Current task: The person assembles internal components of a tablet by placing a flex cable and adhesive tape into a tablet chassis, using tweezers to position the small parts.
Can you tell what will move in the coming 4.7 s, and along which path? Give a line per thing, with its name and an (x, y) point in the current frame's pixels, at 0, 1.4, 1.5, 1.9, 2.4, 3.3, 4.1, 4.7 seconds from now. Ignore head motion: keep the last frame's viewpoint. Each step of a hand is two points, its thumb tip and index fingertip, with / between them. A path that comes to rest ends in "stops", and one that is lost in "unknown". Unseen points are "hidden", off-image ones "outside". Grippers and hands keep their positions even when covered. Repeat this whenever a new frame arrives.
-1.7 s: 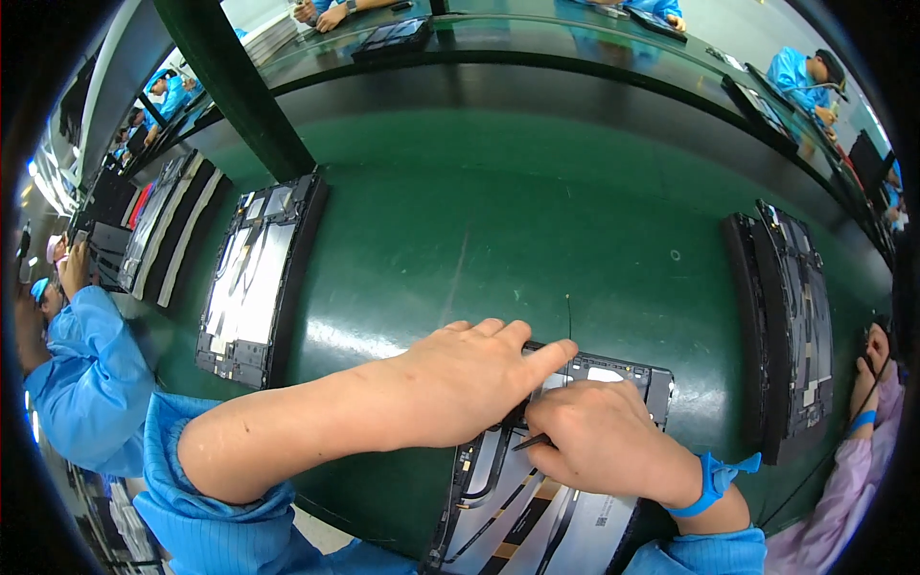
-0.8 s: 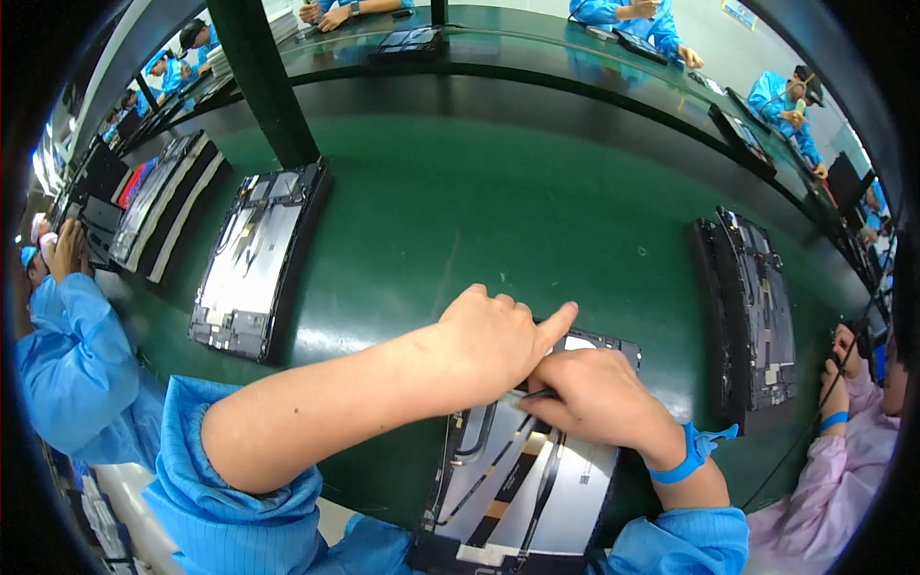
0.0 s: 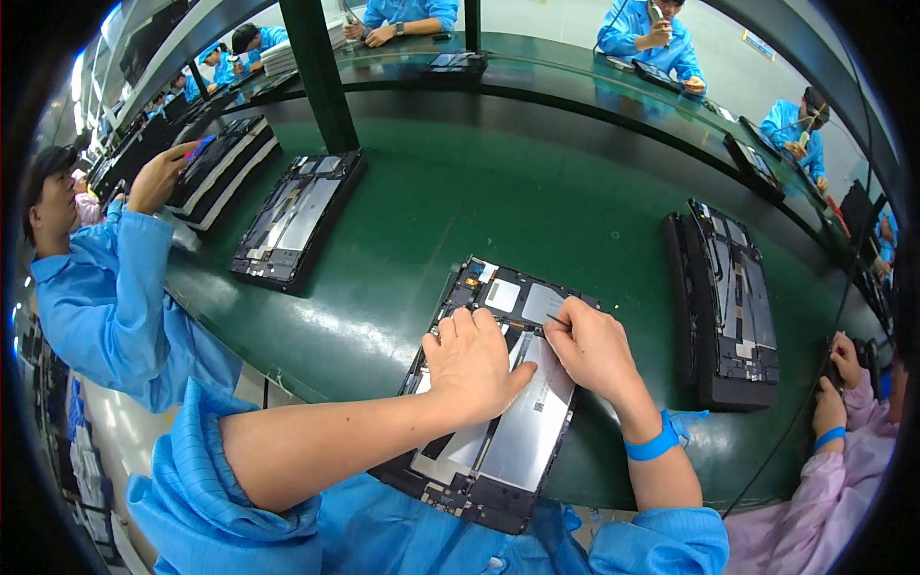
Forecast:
black tweezers: (558, 322) (546, 335) (549, 341) (596, 354) (598, 359) (599, 355) (607, 317) (600, 316)
left hand: (524, 369)/(479, 335) (516, 365)/(495, 289) (525, 393)/(518, 330) (545, 418)/(537, 353) (541, 426)/(547, 365) (536, 421)/(547, 366) (549, 410)/(560, 348) (553, 412)/(559, 340)
right hand: (549, 323)/(565, 329) (547, 347)/(560, 348) (548, 349)/(561, 350) (570, 362)/(588, 366) (574, 371)/(590, 377) (577, 370)/(595, 377) (588, 340)/(598, 336) (579, 343)/(594, 336)

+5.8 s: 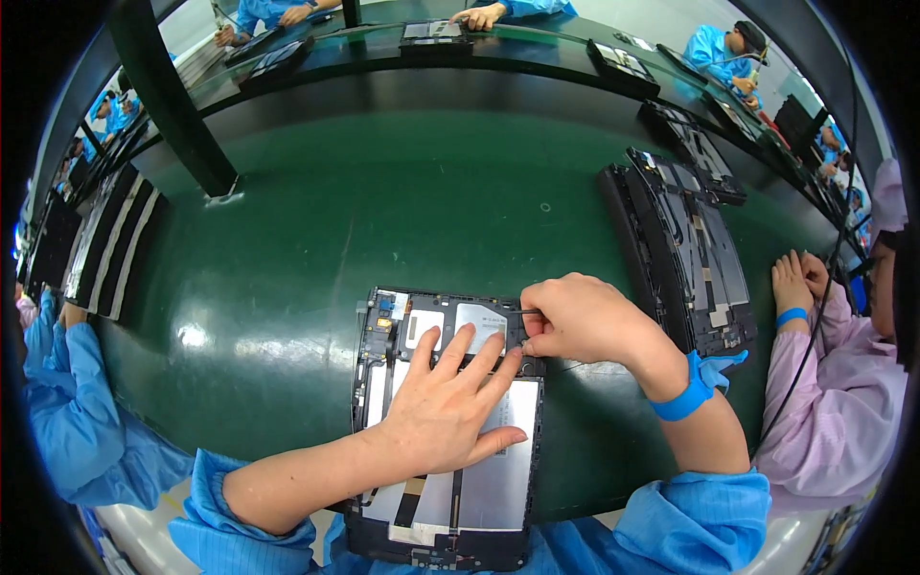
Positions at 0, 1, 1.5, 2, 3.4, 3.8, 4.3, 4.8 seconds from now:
black tweezers: (529, 312) (545, 317) (527, 323) (578, 337) (552, 370) (545, 377) (535, 371) (556, 367)
left hand: (518, 434)/(509, 356) (512, 418)/(502, 339) (513, 440)/(505, 360) (513, 439)/(506, 358) (518, 461)/(508, 369) (514, 466)/(504, 376) (513, 454)/(505, 368) (516, 449)/(504, 361)
right hand: (532, 347)/(542, 332) (536, 354)/(543, 330) (532, 365)/(536, 345) (544, 370)/(560, 355) (555, 377)/(564, 364) (536, 388)/(558, 381) (537, 379)/(557, 375) (538, 368)/(560, 367)

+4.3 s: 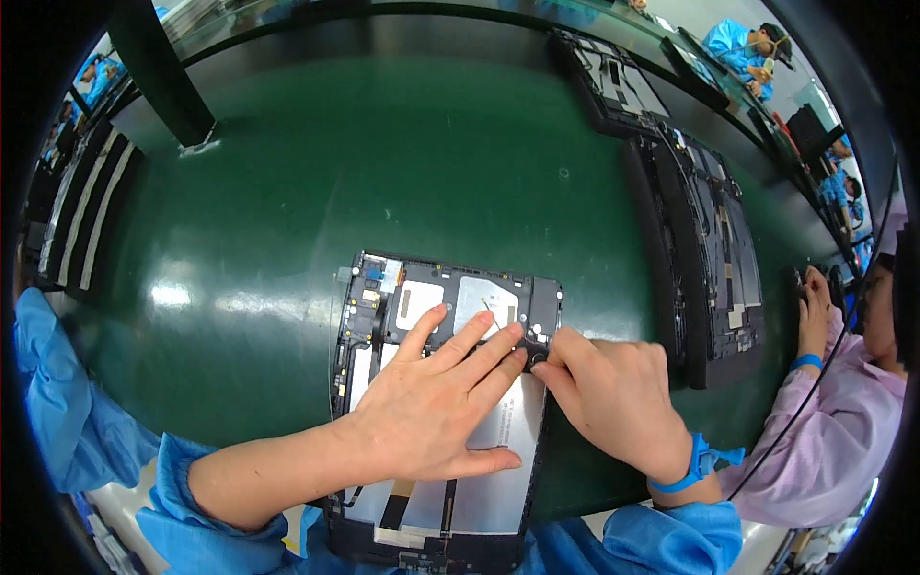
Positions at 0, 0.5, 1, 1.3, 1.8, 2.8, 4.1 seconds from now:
open tablet chassis: (446, 405) (442, 410) (445, 405) (442, 406) (446, 410) (442, 444) (423, 442)
black tweezers: (545, 361) (568, 358) (535, 357) (546, 361) (563, 368) (378, 410) (358, 385)
left hand: (514, 452)/(509, 354) (517, 446)/(508, 346) (519, 445)/(507, 352) (521, 443)/(508, 352) (521, 447)/(511, 350) (344, 498)/(323, 468) (387, 520)/(364, 479)
right hand: (546, 369)/(569, 367) (548, 357)/(572, 358) (545, 367)/(563, 374) (547, 361)/(552, 361) (549, 368)/(573, 370) (387, 431)/(373, 414) (369, 419)/(378, 404)

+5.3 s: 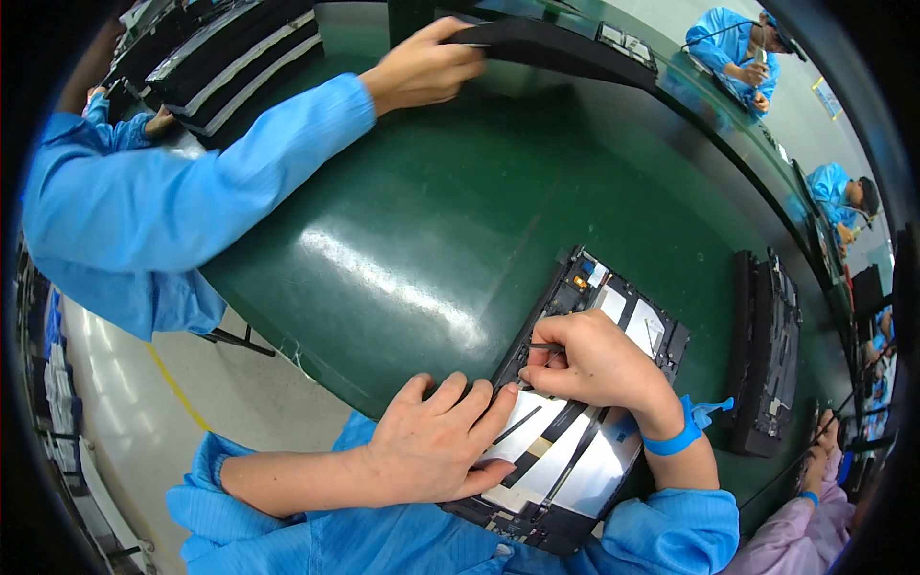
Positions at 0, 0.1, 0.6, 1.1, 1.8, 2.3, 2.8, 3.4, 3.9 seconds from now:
open tablet chassis: (572, 405) (569, 405) (570, 399) (557, 406) (565, 400) (561, 406) (557, 401) (552, 403) (548, 401)
black tweezers: (543, 346) (543, 353) (579, 301) (576, 282) (567, 283) (557, 366) (560, 362) (553, 365) (548, 361)
left hand: (504, 462)/(507, 391) (502, 465)/(506, 391) (499, 467)/(503, 401) (545, 327)/(524, 311) (540, 324)/(524, 309) (554, 320)/(536, 305) (549, 322)/(534, 305) stops
right hand: (529, 373)/(541, 361) (531, 375)/(542, 363) (564, 318)/(572, 307) (559, 311)/(569, 306) (558, 311)/(566, 300) (573, 371)/(566, 361) (548, 370)/(559, 360) stops

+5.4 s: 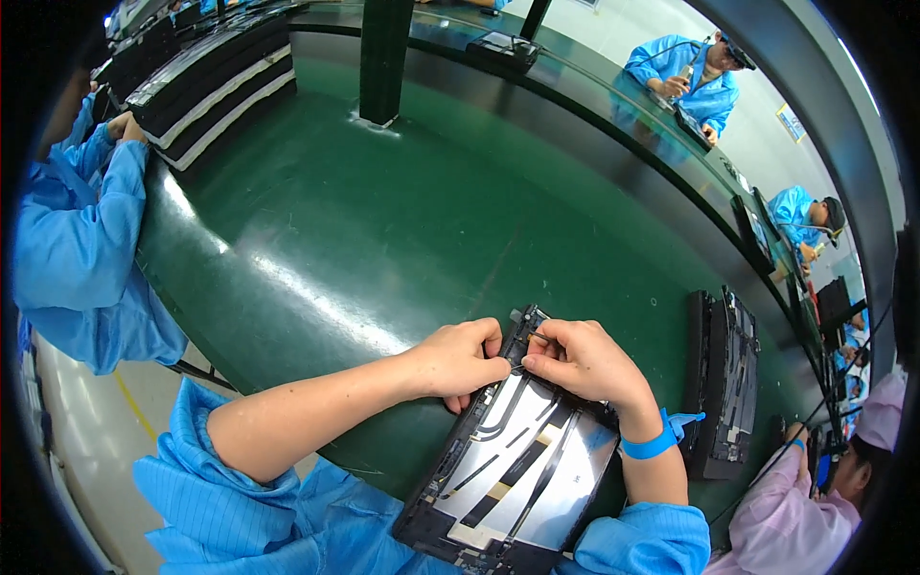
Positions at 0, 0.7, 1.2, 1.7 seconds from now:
open tablet chassis: (517, 453) (521, 454) (529, 453) (523, 421)
black tweezers: (539, 338) (535, 331) (536, 335) (591, 471)
left hand: (503, 371)/(489, 359) (494, 403)/(507, 368) (488, 403)/(508, 369) (430, 541)/(418, 468)
right hand: (526, 363)/(539, 357) (521, 358)/(536, 350) (522, 364)/(536, 350) (557, 498)/(574, 478)

